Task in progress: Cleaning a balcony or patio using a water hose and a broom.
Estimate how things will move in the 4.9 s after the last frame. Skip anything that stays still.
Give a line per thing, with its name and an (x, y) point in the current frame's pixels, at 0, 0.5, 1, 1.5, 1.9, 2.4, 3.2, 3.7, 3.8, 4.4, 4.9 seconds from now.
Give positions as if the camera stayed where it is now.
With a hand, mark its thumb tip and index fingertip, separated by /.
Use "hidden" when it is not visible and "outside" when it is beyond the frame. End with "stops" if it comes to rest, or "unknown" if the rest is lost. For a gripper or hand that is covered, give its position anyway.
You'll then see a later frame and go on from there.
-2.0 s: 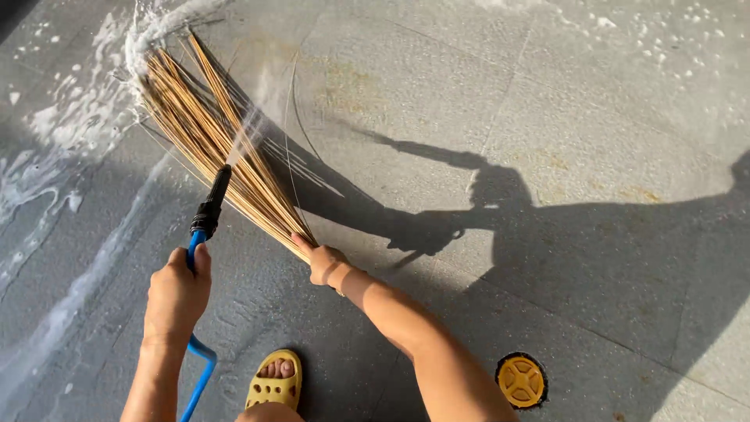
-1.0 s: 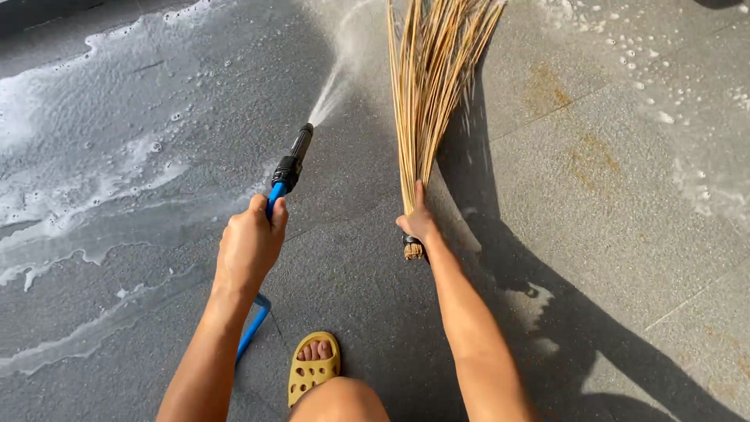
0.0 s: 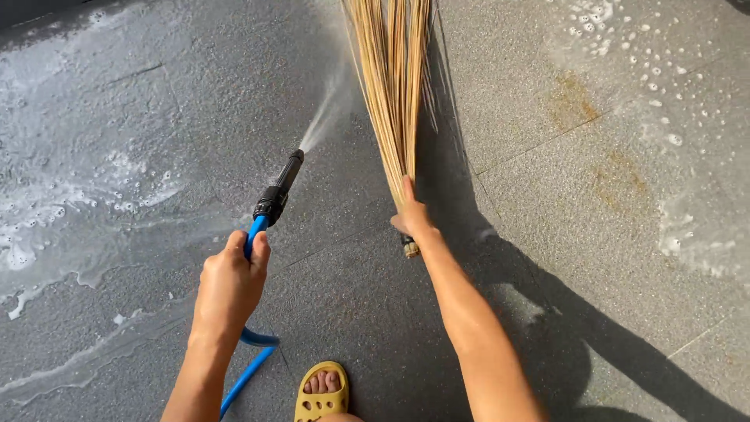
straw stick broom: (396, 100) (358, 119) (594, 218) (714, 409) outside outside outside outside outside outside outside
blue hose with black spray nozzle: (270, 205) (400, 236) (550, 291) outside outside outside outside outside outside outside outside
left hand: (263, 237)/(248, 254) (381, 263)/(362, 262) (522, 296)/(503, 285) (588, 419)/(560, 397) outside outside outside outside outside outside outside
right hand: (396, 222)/(409, 178) (422, 249)/(413, 211) (499, 343)/(540, 329) outside outside outside outside outside outside outside outside

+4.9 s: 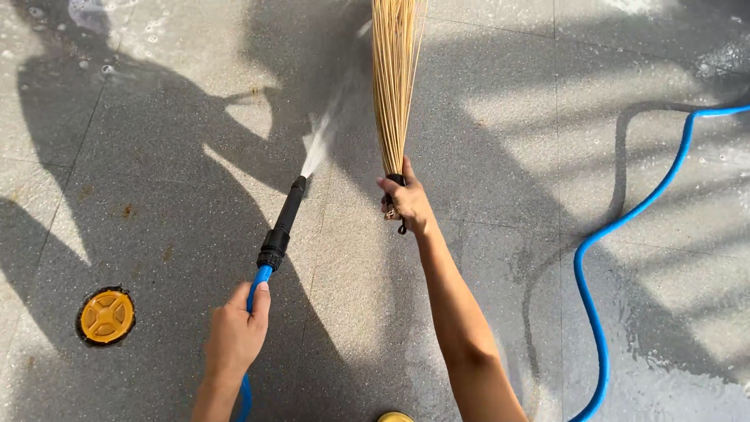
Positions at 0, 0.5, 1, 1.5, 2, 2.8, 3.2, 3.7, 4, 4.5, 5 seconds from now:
straw stick broom: (394, 88) (312, 77) (383, 122) (385, 141) (506, 164) (620, 218) (377, 173) (479, 157) (336, 141) (327, 118) (279, 123)
blue hose with black spray nozzle: (273, 250) (248, 249) (285, 249) (315, 250) (337, 211) (328, 238) (342, 238) (209, 218) (164, 208) (137, 209) (112, 198)
left hand: (264, 286)/(261, 304) (241, 288)/(237, 307) (275, 284)/(269, 301) (308, 283)/(297, 293) (328, 238)/(310, 249) (307, 270)/(293, 289) (327, 262)/(311, 270) (202, 249)/(197, 261) (163, 239)/(162, 251) (136, 241)/(136, 257) (106, 242)/(99, 261)
right hand: (380, 182)/(407, 153) (343, 157)/(348, 140) (363, 238)/(390, 199) (450, 272)/(445, 237) (433, 266)/(473, 231) (521, 280)/(567, 263) (371, 316)/(377, 266) (442, 264)/(468, 226) (327, 258)/(340, 207) (347, 235)/(347, 190) (355, 295)/(335, 228)

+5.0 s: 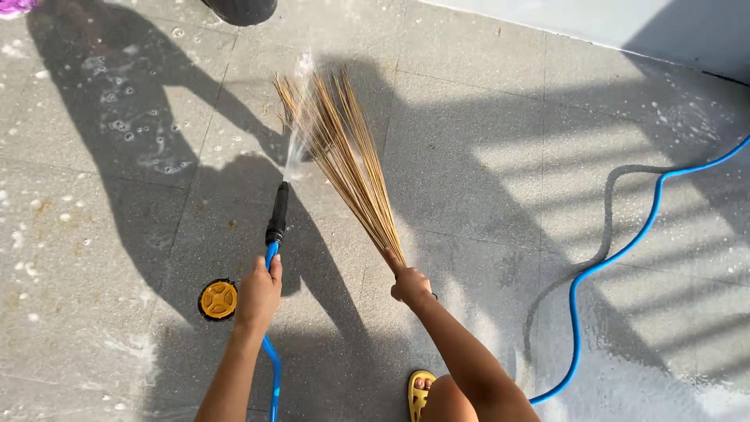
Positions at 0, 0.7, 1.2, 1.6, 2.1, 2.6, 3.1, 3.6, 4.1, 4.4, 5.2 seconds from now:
straw stick broom: (355, 176) (413, 175) outside outside outside outside outside (665, 16) outside outside (741, 38)
blue hose with black spray nozzle: (275, 231) (235, 152) outside outside outside outside outside outside outside outside outside
left hand: (277, 258)/(267, 268) (236, 190)/(221, 219) outside outside outside outside outside outside outside outside outside
right hand: (403, 292)/(389, 247) (448, 269)/(452, 237) (465, 97)/(473, 74) outside (526, 21)/(523, 15) (503, 6)/outside (631, 29)/(637, 30) (676, 70)/(672, 70) (648, 42)/(632, 22) (678, 66)/(655, 44) outside

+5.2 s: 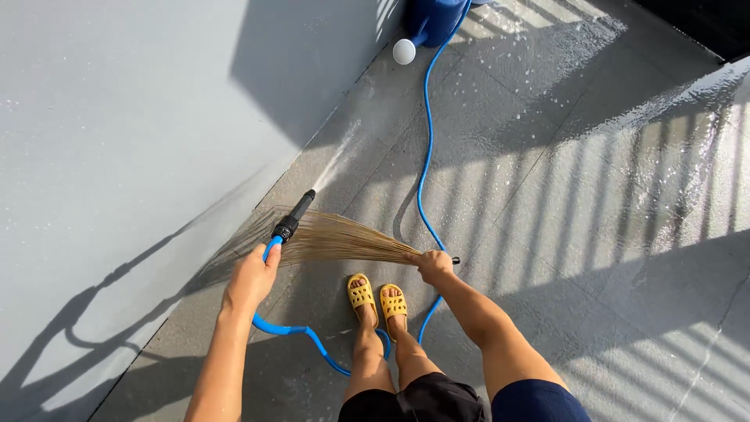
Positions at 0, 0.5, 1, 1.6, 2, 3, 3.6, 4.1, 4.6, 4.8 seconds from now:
straw stick broom: (346, 240) (401, 191) (563, 166) (586, 126) (562, 108) outside outside outside outside outside
blue hose with black spray nozzle: (285, 229) (331, 192) (422, 163) (480, 129) (501, 77) outside outside outside outside outside
left hand: (277, 247)/(267, 260) (323, 208)/(310, 222) (421, 174)/(405, 190) (482, 138)/(466, 155) (504, 84)/(487, 105) outside/(576, 11) outside outside outside outside
right hand: (418, 271)/(403, 253) (464, 254)/(458, 229) (633, 222)/(624, 201) (631, 178)/(623, 159) (630, 140)/(617, 127) (685, 20)/(678, 4) outside (724, 3)/outside outside (727, 14)/(716, 7)

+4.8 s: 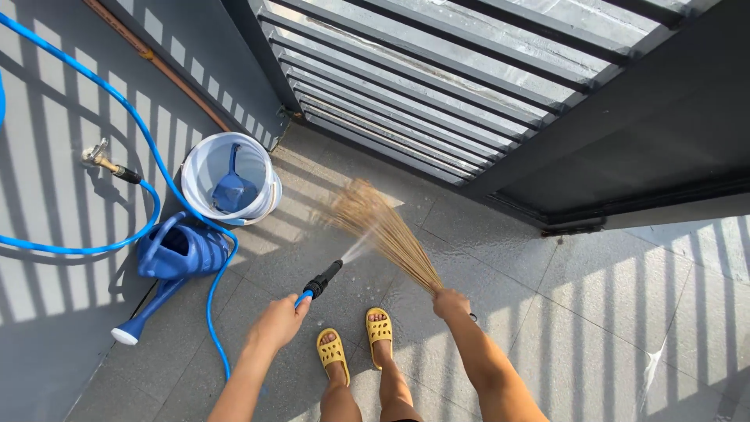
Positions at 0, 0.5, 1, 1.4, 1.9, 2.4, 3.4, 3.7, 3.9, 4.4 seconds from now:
straw stick broom: (393, 240) (408, 263) (497, 357) (436, 296) (385, 270) outside outside outside outside outside
blue hose with black spray nozzle: (315, 286) (380, 251) (404, 272) (373, 266) (287, 341) outside outside outside outside outside
left hand: (307, 298)/(296, 309) (372, 259)/(354, 263) (396, 276)/(373, 276) (367, 274)/(350, 279) (289, 358)/(289, 371) outside outside outside outside outside
right hand: (433, 299)/(430, 281) (411, 351)/(420, 323) (468, 408)/(482, 385) (448, 366)/(453, 336) (384, 290)/(377, 283) outside outside outside outside outside

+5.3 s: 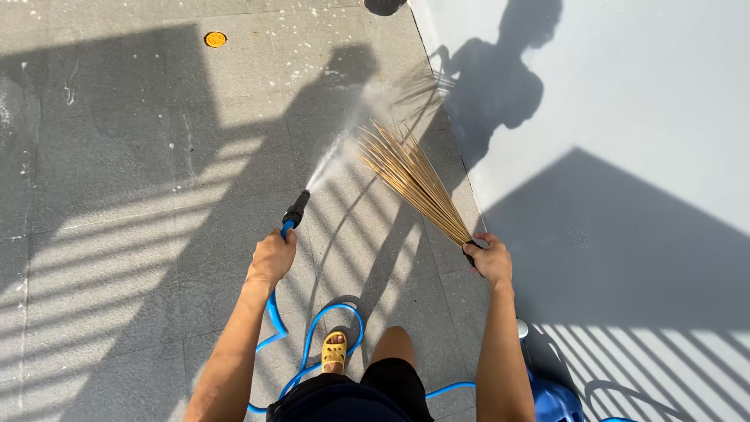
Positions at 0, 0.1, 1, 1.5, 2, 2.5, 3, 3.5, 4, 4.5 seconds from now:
straw stick broom: (424, 191) (425, 178) (467, 101) (426, 63) (426, 56) (445, 18) (452, 19) (358, 105) (420, 26) (310, 46)
blue hose with black spray nozzle: (293, 217) (294, 210) (373, 135) (350, 83) (351, 56) (384, 23) (368, 61) (349, 89) (332, 75) (293, 55)
left hand: (290, 230)/(281, 239) (295, 225)/(286, 234) (377, 146)/(368, 159) (356, 92)/(351, 110) (358, 66)/(356, 85) (391, 30)/(388, 50) (374, 66)/(373, 86) (358, 91)/(360, 110) (339, 78)/(342, 97) (299, 58)/(303, 76)
right hand: (463, 247)/(474, 237) (463, 233)/(472, 225) (489, 135)/(492, 136) (449, 87)/(450, 94) (441, 67)/(439, 73) (459, 32)/(458, 38) (466, 55)/(468, 52) (418, 123)/(403, 118) (421, 59)/(425, 57) (387, 60)/(376, 53)

